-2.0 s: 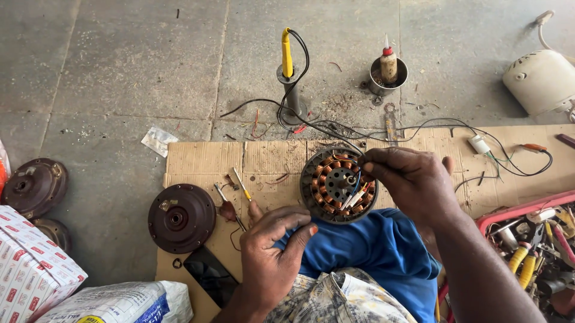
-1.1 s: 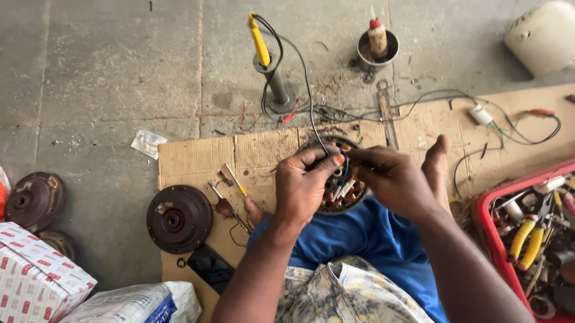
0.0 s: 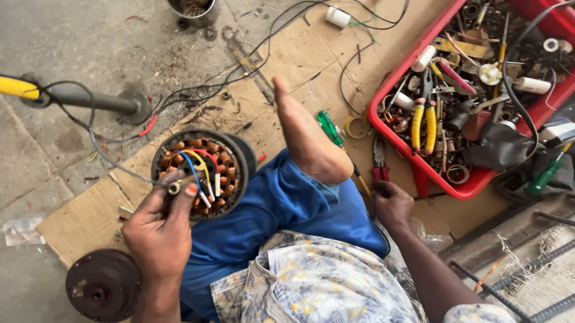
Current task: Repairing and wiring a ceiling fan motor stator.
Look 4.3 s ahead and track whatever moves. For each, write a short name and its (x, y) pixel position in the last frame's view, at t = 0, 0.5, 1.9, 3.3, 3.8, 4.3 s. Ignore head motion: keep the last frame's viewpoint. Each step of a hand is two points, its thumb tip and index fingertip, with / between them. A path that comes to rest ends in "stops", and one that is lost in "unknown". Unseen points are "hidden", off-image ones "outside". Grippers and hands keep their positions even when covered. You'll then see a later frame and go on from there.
stiff black wire piece: (93, 135) (93, 137) (97, 142) hidden (135, 283) (90, 294)
left hand: (193, 188)/(180, 171) (183, 190)/(174, 174) (169, 190)/(163, 171) outside (165, 301)/(165, 294) (126, 298)/(120, 282)
right hand: (372, 190)/(375, 183) (360, 174)/(362, 165) (357, 186)/(353, 191) (229, 189)/(219, 163) (227, 152)/(230, 143) (187, 216)/(170, 193)

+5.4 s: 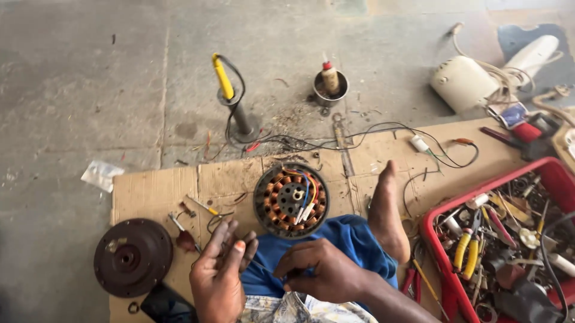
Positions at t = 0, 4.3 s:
left hand: (241, 243)/(229, 221) (282, 268)/(282, 260)
right hand: (287, 287)/(279, 276) (323, 266)/(317, 248)

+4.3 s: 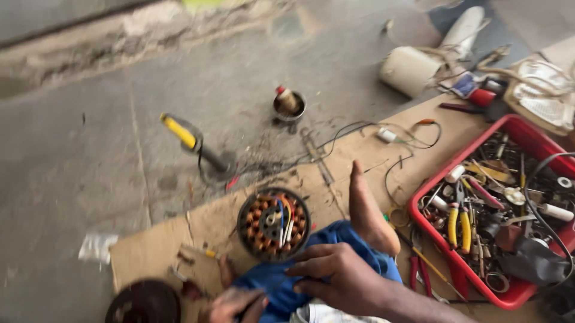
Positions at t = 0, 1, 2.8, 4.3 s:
stiff black wire piece: hidden outside (330, 317) (295, 302)
left hand: (267, 298)/(264, 291) (214, 269)/(212, 254) unknown
right hand: (297, 286)/(288, 270) (264, 219)/(260, 208) (284, 208)/(278, 197) (274, 226)/(267, 208)

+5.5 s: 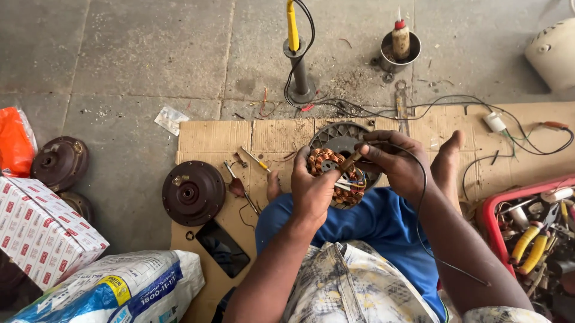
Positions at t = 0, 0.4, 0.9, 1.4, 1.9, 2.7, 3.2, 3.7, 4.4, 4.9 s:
copper-wound fan stator with shaft: (336, 175) (335, 176) (336, 178) (335, 178) (335, 179) (335, 178) (334, 179) (332, 181) (344, 163) (346, 159)
stiff black wire piece: (419, 220) (434, 210) (448, 209) (438, 221) (428, 108) (426, 98) (429, 101) (405, 102) (404, 92) (394, 87)
left hand: (335, 172)/(310, 147) (340, 181)/(317, 147) (337, 184)/(319, 145) (334, 185)/(319, 145) (332, 186)/(318, 146) (333, 186)/(319, 146) (331, 185)/(318, 146) (320, 185)/(314, 149) (318, 159)/(319, 143) (326, 159)/(316, 148)
right hand: (367, 149)/(363, 140) (384, 150)/(377, 147) (389, 149)/(384, 146) (390, 146)/(389, 145) (396, 142)/(397, 146) (399, 149)/(393, 145) (401, 147)/(393, 145) (385, 142)/(380, 143) (387, 129)/(387, 135) (377, 130)/(383, 135)

